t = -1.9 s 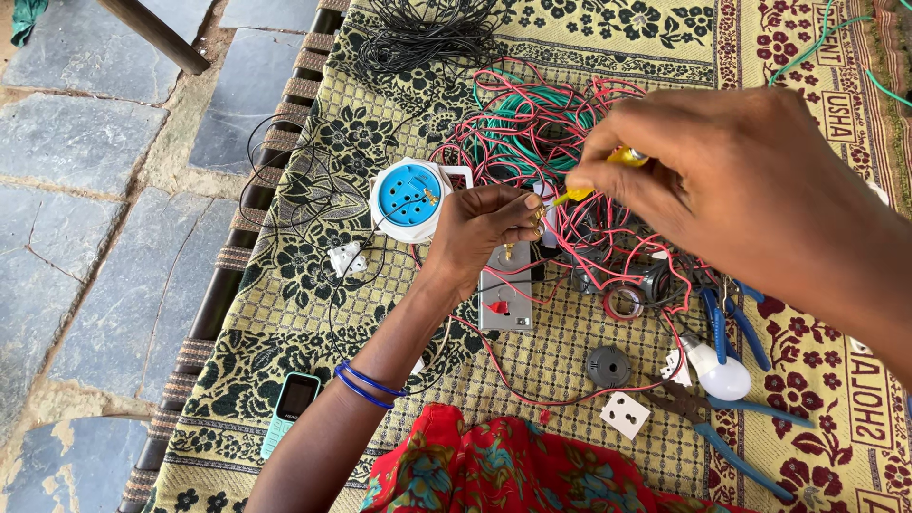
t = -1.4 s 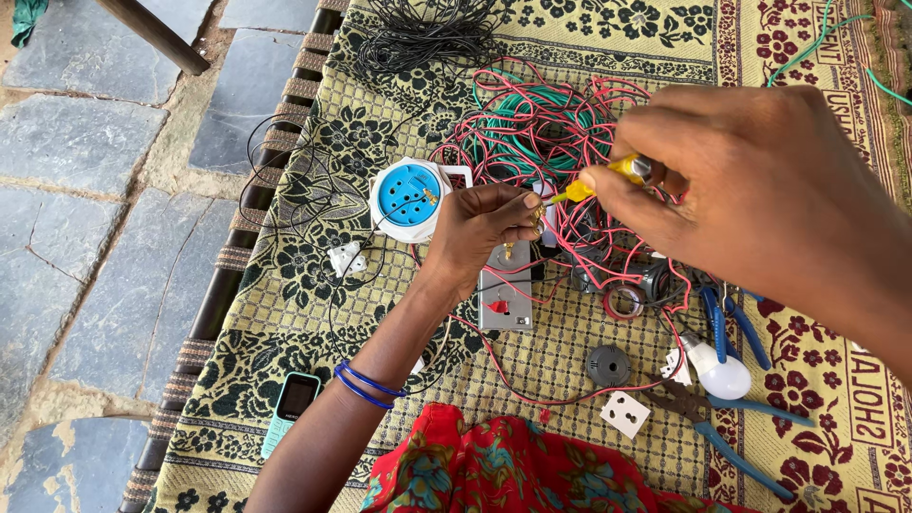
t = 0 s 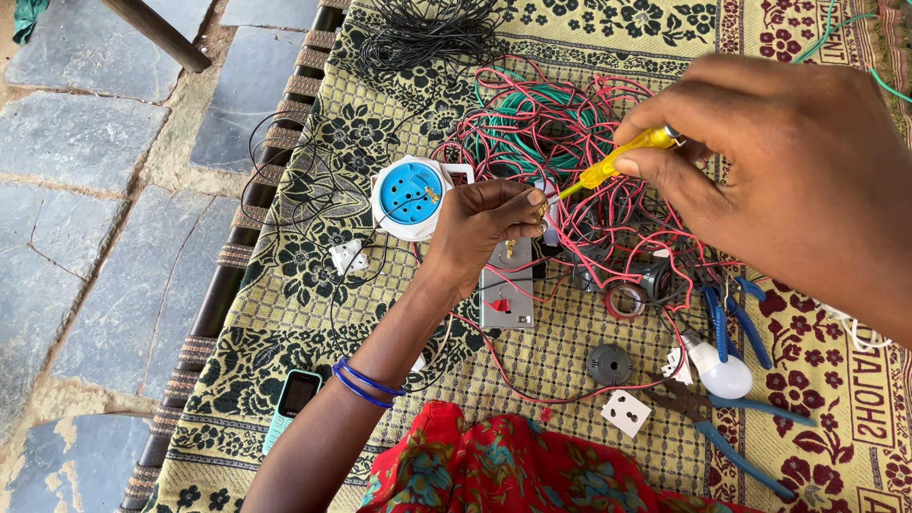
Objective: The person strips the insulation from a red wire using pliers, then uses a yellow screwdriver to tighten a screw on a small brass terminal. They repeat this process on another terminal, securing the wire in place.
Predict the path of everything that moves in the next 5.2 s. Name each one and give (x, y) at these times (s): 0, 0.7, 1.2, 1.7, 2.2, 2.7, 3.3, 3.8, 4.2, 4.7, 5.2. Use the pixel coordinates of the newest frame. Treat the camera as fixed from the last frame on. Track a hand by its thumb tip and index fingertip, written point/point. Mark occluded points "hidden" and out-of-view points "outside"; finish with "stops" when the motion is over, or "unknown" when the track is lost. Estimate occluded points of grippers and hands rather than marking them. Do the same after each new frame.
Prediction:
yellow screwdriver: (613, 165) (604, 176) (609, 174) (598, 186) (607, 172) (603, 164) (603, 167) (602, 168) (610, 167) (620, 181) (608, 181)
right hand: (630, 167)/(633, 137) (595, 174)/(622, 143) (644, 191)/(634, 155) (623, 184)/(685, 176) (628, 188)/(618, 158) (648, 168)/(626, 150) (645, 173)/(626, 152) (639, 177)/(623, 151) (634, 175)/(635, 150) (629, 215)/(640, 168) (620, 210)/(647, 177)

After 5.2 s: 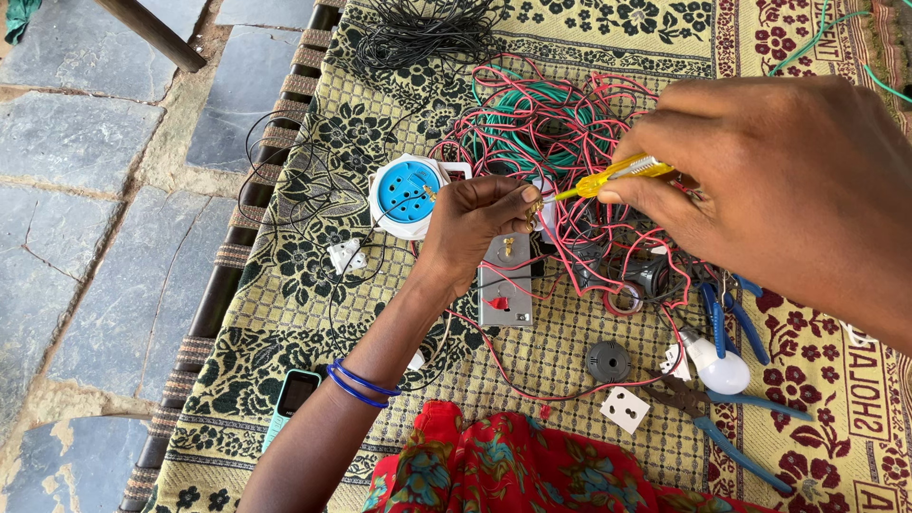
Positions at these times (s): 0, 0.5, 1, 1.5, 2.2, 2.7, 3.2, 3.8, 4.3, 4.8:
yellow screwdriver: (606, 178) (613, 174) (609, 166) (613, 173) (614, 180) (602, 179) (590, 187) (606, 169) (596, 197) (592, 194)
small brass terminal: (534, 208) (533, 213) (526, 210) (527, 210) (528, 213) (527, 214) (523, 206) (526, 220) (508, 201) (508, 201)
red wire: (567, 262) (559, 266) (557, 265) (562, 266) (561, 266) (558, 266) (547, 271) (525, 284) (518, 284) (529, 283)
left hand: (532, 192)/(535, 202) (531, 195)/(539, 202) (525, 197)/(530, 203) (527, 195)/(533, 204) (530, 195)/(534, 205) (529, 195)/(533, 206) (524, 190)/(529, 202) (505, 203)/(516, 189) (486, 197)/(493, 182) (489, 194)/(500, 182)
right hand: (618, 207)/(645, 174) (593, 203)/(692, 195) (630, 184)/(632, 152) (642, 186)/(636, 155) (638, 198)/(637, 166) (629, 193)/(631, 165) (608, 197)/(642, 185) (627, 184)/(643, 166) (617, 214)/(636, 199) (614, 210)/(636, 193)

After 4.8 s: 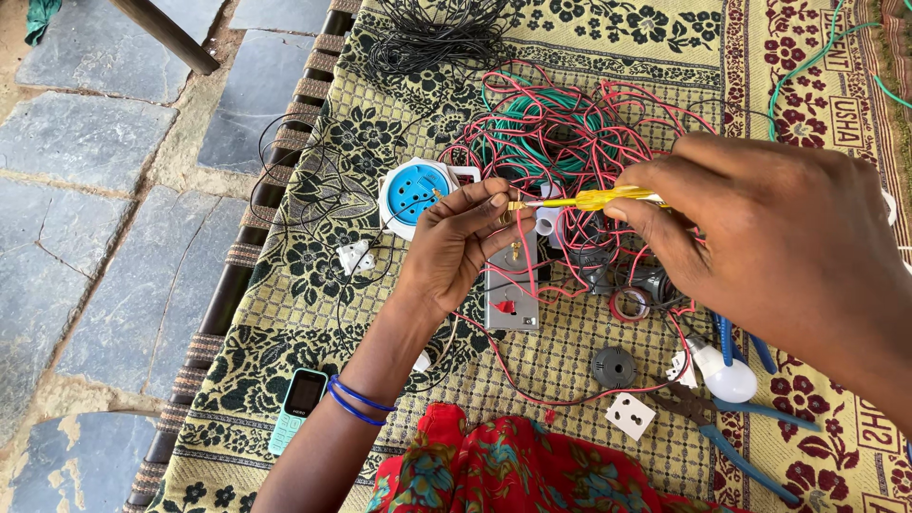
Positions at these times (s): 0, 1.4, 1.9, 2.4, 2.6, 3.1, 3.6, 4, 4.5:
yellow screwdriver: (598, 198) (630, 189) (616, 173) (606, 182) (606, 183) (607, 185) (617, 191) (633, 193) (645, 196)
red wire: (534, 286) (549, 260) (538, 271) (533, 282) (533, 283) (532, 286) (543, 287) (552, 279) (553, 277)
left hand: (495, 198)/(506, 186) (502, 209)/(504, 180) (487, 202)/(497, 175) (493, 204)/(504, 177) (492, 203)/(503, 176) (496, 204)/(506, 179) (500, 204)/(510, 179) (508, 208)/(514, 182) (514, 211)/(519, 185)
right hand: (620, 215)/(642, 198) (662, 174)/(665, 187) (644, 196)/(636, 159) (636, 200)/(626, 163) (637, 199)/(625, 164) (633, 206)/(627, 173) (632, 221)/(639, 186) (646, 215)/(654, 186) (657, 205)/(654, 185)

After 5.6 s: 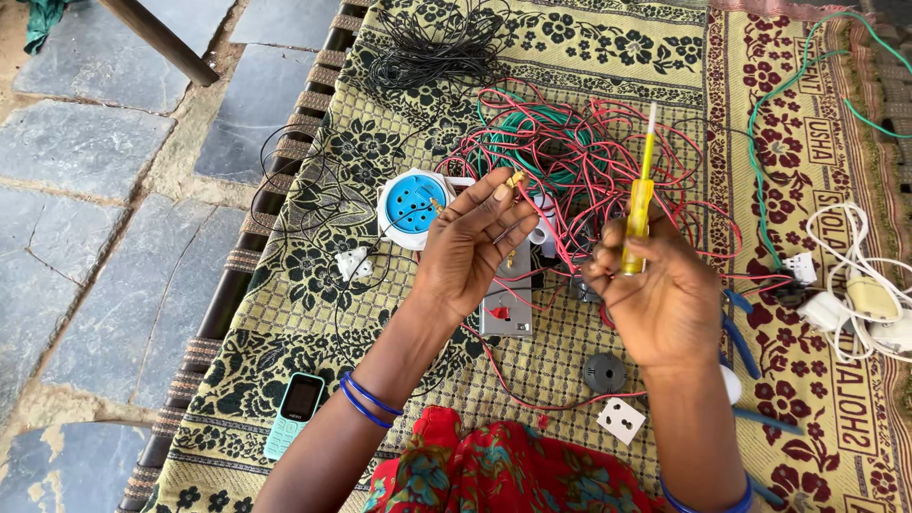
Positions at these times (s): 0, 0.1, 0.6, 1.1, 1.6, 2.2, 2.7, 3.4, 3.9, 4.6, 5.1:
yellow screwdriver: (641, 197) (634, 196) (647, 225) (605, 248) (607, 249) (622, 237) (614, 238) (602, 259) (642, 287) (665, 338) (786, 355)
small brass terminal: (516, 178) (517, 178) (546, 188) (533, 195) (541, 184) (539, 187) (529, 201) (534, 202) (432, 78) (412, 115) (467, 152)
red wire: (566, 256) (566, 259) (572, 266) (545, 260) (541, 251) (550, 246) (549, 264) (545, 268) (554, 168) (534, 220) (600, 217)
left hand: (497, 196)/(508, 174) (498, 196)/(508, 175) (529, 202)/(535, 176) (534, 173)/(538, 172) (519, 143)/(527, 158) (506, 147)/(522, 155) (523, 188)/(533, 175) (531, 202)/(545, 179) (427, 45)/(440, 38) (415, 84)/(408, 67) (462, 134)/(480, 127)
right hand: (641, 239)/(635, 211) (625, 230)/(625, 208) (556, 223)/(559, 199) (545, 220)/(553, 206) (551, 210)/(560, 197) (543, 210)/(551, 194) (546, 211)/(551, 198) (539, 218)/(548, 209) (597, 267)/(603, 255) (633, 328)/(643, 318) (742, 311)/(740, 305)

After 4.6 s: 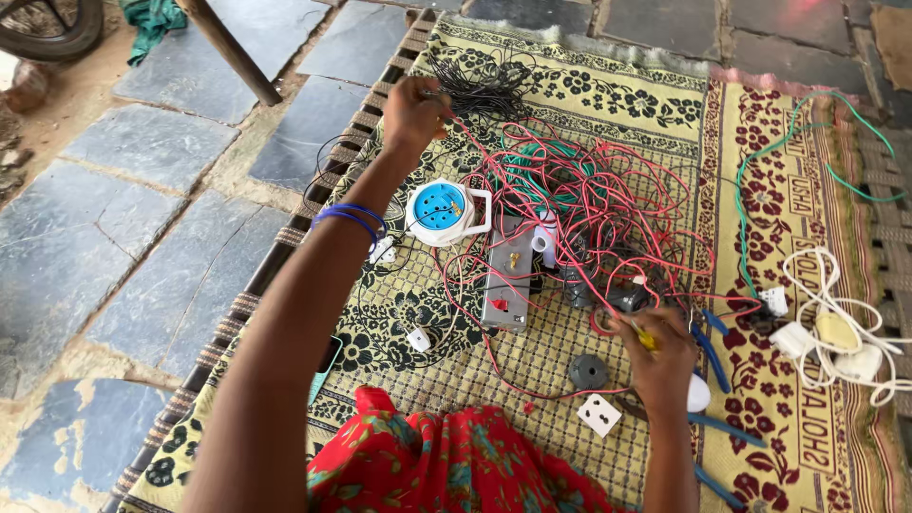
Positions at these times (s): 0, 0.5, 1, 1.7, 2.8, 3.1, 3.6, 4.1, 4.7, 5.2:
yellow screwdriver: (646, 338) (754, 362) (752, 312) (665, 286) (666, 295) (667, 298) (627, 287) (570, 239) (567, 244) (615, 223)
small brass terminal: (439, 120) (482, 152) (413, 171) (358, 189) (359, 199) (351, 190) (380, 232) stops
red wire: (534, 221) (592, 223) (570, 219) (498, 222) (503, 227) (497, 231) (489, 241) (461, 245) (475, 262) (487, 271)
left hand: (444, 99)/(440, 85) (479, 140)/(495, 137) (406, 162)/(415, 156) (352, 179)/(362, 173) (352, 188)/(362, 189) (342, 182)/(352, 178) (338, 189)/(341, 183) (475, 207)/(491, 188) (495, 230)/(499, 219) (501, 234)/(500, 224)
right hand: (617, 326)/(626, 319) (717, 320)/(715, 315) (739, 281)/(725, 281) (629, 271)/(631, 267) (634, 265)/(631, 264) (636, 270)/(634, 264) (584, 266)/(589, 257) (519, 225)/(526, 217) (514, 221)/(523, 219) (571, 208)/(560, 198)

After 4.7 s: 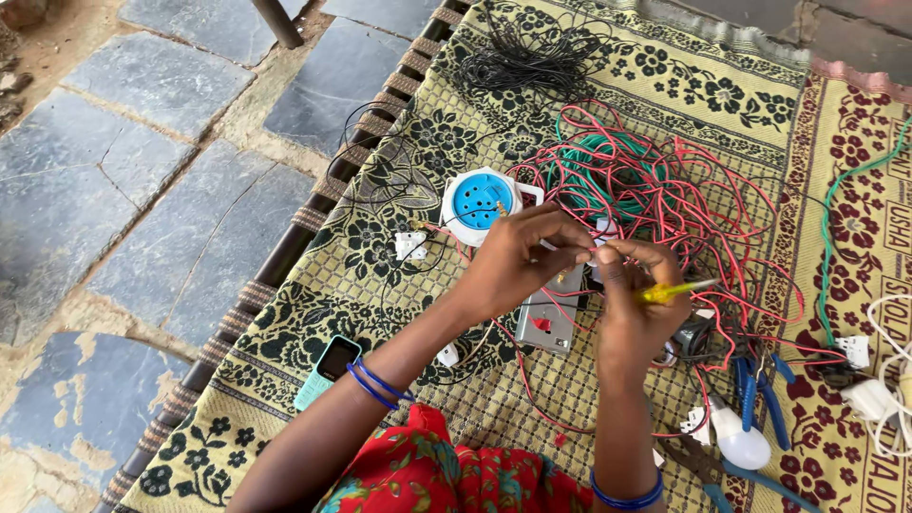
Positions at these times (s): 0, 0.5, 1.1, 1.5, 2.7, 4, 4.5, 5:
yellow screwdriver: (670, 292) (740, 276) (685, 337) (673, 345) (615, 296) (624, 304) stops
small brass terminal: hidden hidden hidden hidden (569, 221) (581, 232) (585, 233) (588, 237)
red wire: (549, 295) (564, 308) (591, 305) (588, 322) (564, 295) stops
left hand: (578, 259)/(585, 246) (585, 266)/(587, 254) (567, 262)/(572, 256) (563, 273)/(568, 270) (554, 215)/(560, 211) (569, 220)/(572, 216) (573, 223)/(577, 217) (578, 228)/(584, 218)
right hand: (604, 252)/(615, 251) (682, 248)/(666, 230) (635, 314)/(636, 307) (626, 327)/(628, 319) (600, 296)/(613, 267) (626, 305)/(627, 294) stops

